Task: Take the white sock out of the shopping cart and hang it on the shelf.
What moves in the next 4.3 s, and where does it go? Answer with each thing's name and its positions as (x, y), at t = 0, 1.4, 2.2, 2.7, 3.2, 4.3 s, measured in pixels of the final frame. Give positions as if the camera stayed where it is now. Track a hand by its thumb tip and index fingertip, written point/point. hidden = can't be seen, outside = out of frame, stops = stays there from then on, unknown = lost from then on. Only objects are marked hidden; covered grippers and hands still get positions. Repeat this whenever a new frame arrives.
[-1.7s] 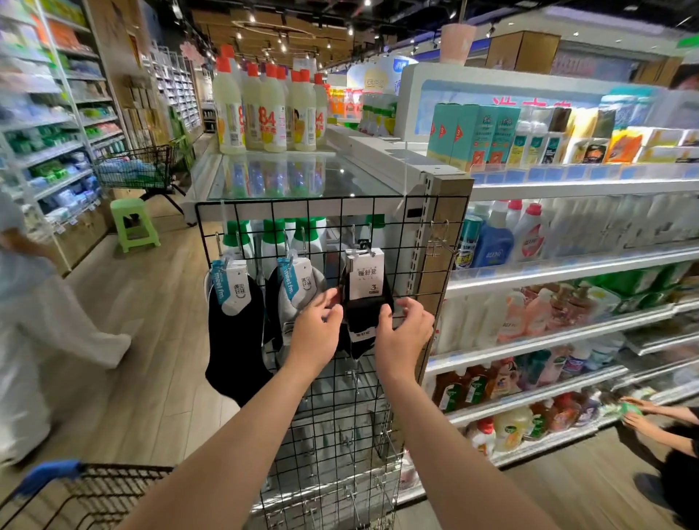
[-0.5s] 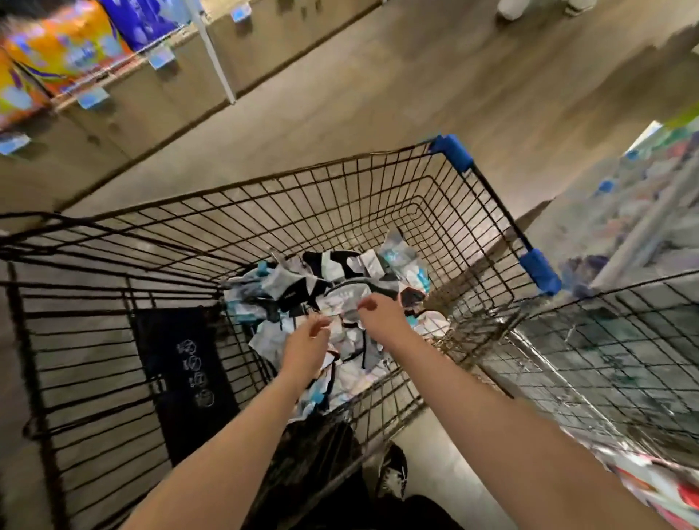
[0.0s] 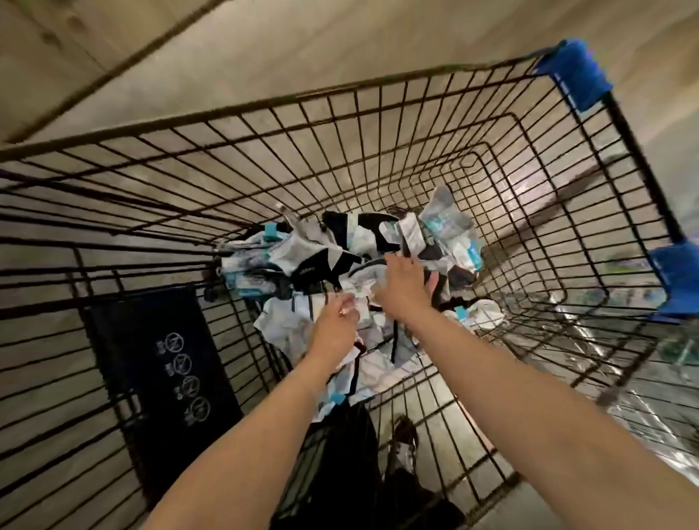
white sock pack with white label: (366, 280) (296, 357) (298, 316) (305, 328) (310, 319) (342, 298)
gray and black sock pack with white label: (315, 260) (315, 260) (313, 271) (336, 296) (344, 312) (383, 309)
left hand: (354, 309)/(357, 296) (281, 330)/(269, 323) (290, 297)/(283, 293) (304, 309)/(296, 299) (305, 302)/(295, 290) (353, 287)/(320, 258)
right hand: (380, 288)/(388, 256) (321, 329)/(312, 322) (322, 287)/(332, 275) (345, 281)/(346, 263) (363, 283)/(344, 279) (373, 273)/(367, 272)

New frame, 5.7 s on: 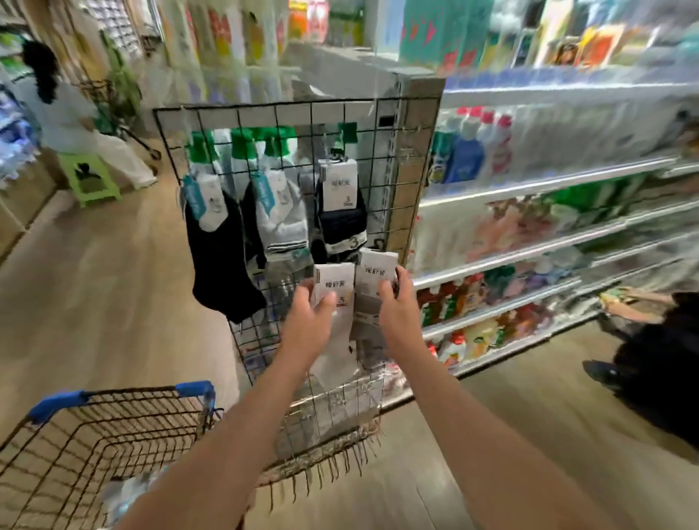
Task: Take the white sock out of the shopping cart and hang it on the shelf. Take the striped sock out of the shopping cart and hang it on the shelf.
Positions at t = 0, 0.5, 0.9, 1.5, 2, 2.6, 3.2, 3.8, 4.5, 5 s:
white sock pack with white label: (335, 322) (381, 247) (385, 229) (388, 236) (422, 235) (408, 219) (411, 203) hidden hidden hidden
gray and black sock pack with white label: (372, 306) (417, 223) (410, 193) (412, 171) (412, 171) hidden hidden hidden hidden hidden
left hand: (331, 290)/(319, 282) (379, 212)/(358, 203) (381, 199)/(373, 203) (386, 210)/(378, 200) (388, 205)/(388, 192) (392, 193)/(387, 185) (373, 220)/(379, 213) (157, 508)/(161, 496) outside outside
right hand: (386, 279)/(385, 262) (436, 203)/(436, 190) (425, 176)/(423, 162) (410, 201)/(409, 197) (437, 205)/(434, 195) (420, 185)/(416, 176) (392, 234)/(386, 237) (189, 453)/(177, 458) outside outside/(112, 523)

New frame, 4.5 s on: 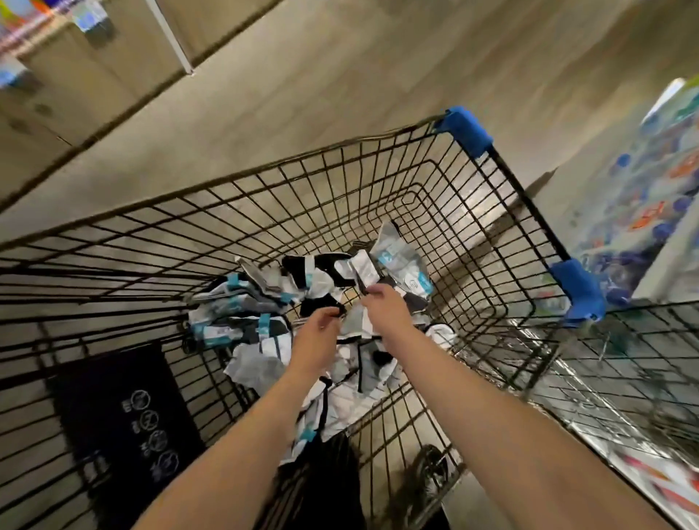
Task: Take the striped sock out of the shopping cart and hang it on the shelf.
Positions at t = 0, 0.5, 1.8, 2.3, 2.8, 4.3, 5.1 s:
gray folded sock pack with white label: (367, 273) (362, 272) (283, 356) (272, 380) (275, 393) (339, 329) outside
striped sock pack: hidden hidden (317, 343) (304, 345) (306, 347) (399, 367) hidden
left hand: (336, 320)/(340, 311) (346, 291)/(346, 286) (273, 338)/(268, 338) (265, 365)/(256, 358) (265, 381)/(260, 381) (333, 326)/(323, 312) outside
right hand: (366, 300)/(366, 291) (354, 286)/(372, 260) (342, 328)/(337, 325) (320, 359)/(318, 352) (310, 357)/(324, 331) (422, 298)/(440, 249) outside

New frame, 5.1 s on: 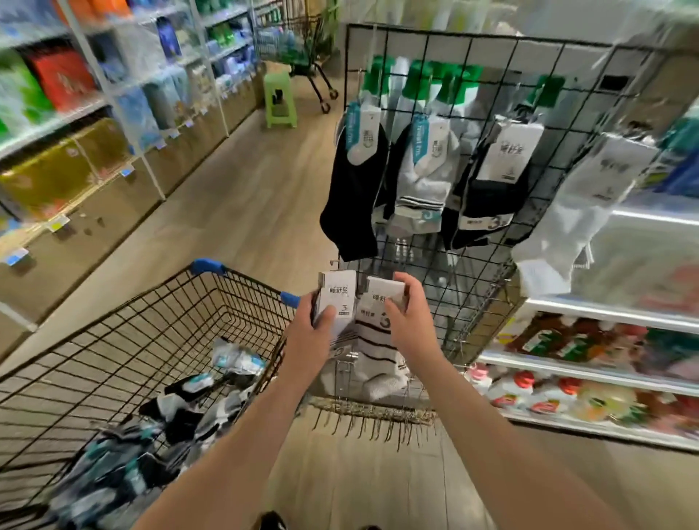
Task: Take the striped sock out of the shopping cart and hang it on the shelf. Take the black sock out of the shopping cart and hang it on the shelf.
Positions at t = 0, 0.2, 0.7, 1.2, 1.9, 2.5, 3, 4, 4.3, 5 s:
gray folded sock pack with white label: (339, 309) (349, 314) (336, 315) (343, 307) (350, 312) (361, 296) (359, 294) (357, 306) stops
striped sock pack: (379, 333) (396, 351) (353, 316) (346, 296) (319, 284) (319, 284) (319, 284) hidden hidden hidden
left hand: (334, 309)/(330, 296) (344, 313)/(344, 306) (321, 309)/(323, 306) (328, 301)/(330, 298) (334, 304)/(337, 298) (330, 294)/(326, 282) (337, 293)/(338, 283) (308, 309)/(311, 305) (219, 388)/(230, 385) (163, 423)/(168, 414)
right hand: (391, 298)/(395, 276) (402, 312)/(405, 292) (370, 288)/(370, 276) (362, 272)/(361, 260) (357, 292)/(357, 288) (360, 289)/(366, 278) (360, 288)/(366, 276) (338, 316)/(334, 310) (251, 358)/(244, 359) (180, 391)/(186, 388)

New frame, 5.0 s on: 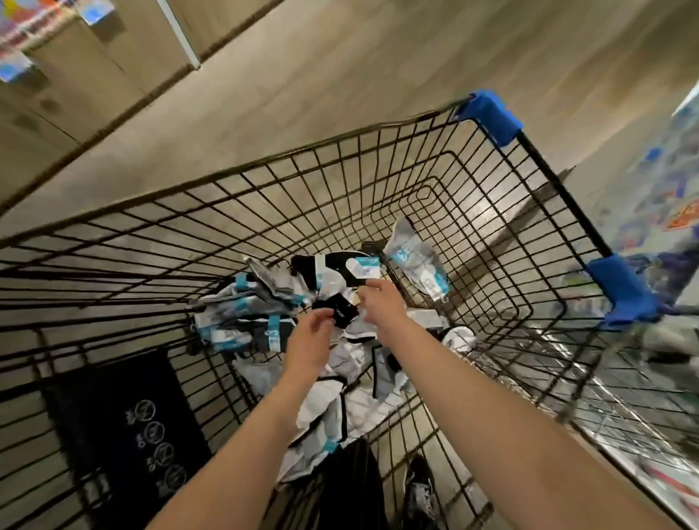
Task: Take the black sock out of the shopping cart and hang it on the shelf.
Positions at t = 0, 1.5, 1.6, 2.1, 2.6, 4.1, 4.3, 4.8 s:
black sock pack with teal label: (333, 271) (374, 305) (377, 298) (379, 287) (374, 275) outside outside outside
gray sock pack with teal label: (416, 259) (416, 259) (416, 259) (408, 255) (404, 240) outside outside outside
left hand: (328, 324)/(336, 314) (372, 283)/(369, 279) (376, 274)/(368, 270) (381, 266)/(373, 263) (372, 254)/(367, 249) outside outside outside
right hand: (358, 293)/(361, 287) (411, 276)/(410, 267) (418, 276)/(422, 268) (414, 256)/(425, 248) (404, 238)/(435, 254) outside outside outside

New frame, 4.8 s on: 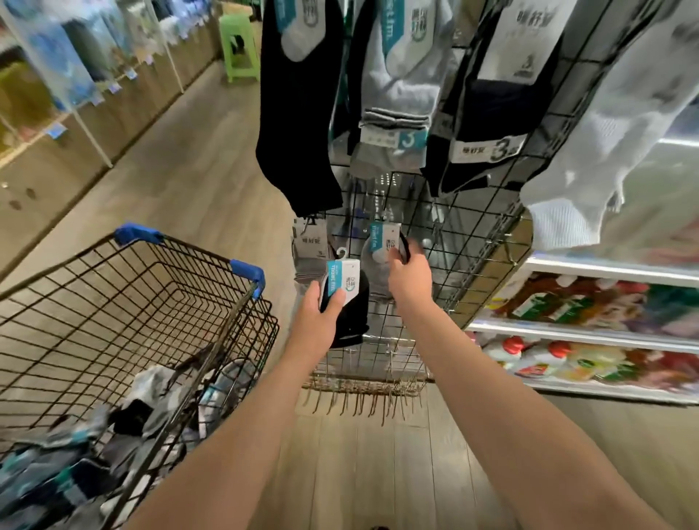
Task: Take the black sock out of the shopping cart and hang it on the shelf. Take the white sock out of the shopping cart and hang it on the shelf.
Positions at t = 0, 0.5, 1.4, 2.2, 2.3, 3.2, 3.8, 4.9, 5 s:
black sock pack with teal label: (347, 301) (349, 290) (379, 287) (365, 267) (365, 267) (325, 273) hidden hidden hidden
gray sock pack with teal label: (382, 257) (372, 249) (365, 237) hidden hidden hidden hidden hidden hidden
white and black sock pack: (142, 401) (142, 401) (142, 401) (142, 401) (142, 401) (142, 401) (133, 402) (131, 406) (127, 407)
left hand: (342, 291)/(339, 282) (342, 279)/(337, 272) (350, 270)/(348, 258) (342, 259)/(331, 250) (342, 260)/(331, 251) (100, 440)/(106, 430) (103, 440)/(108, 432) (113, 423)/(114, 414) (111, 424)/(112, 415)
right hand: (396, 248)/(406, 235) (384, 254)/(384, 241) (392, 271)/(389, 261) (378, 254)/(381, 246) (378, 255)/(391, 246) (113, 380)/(110, 381) (126, 418)/(131, 407) (132, 399)/(155, 382) (131, 399)/(149, 381)

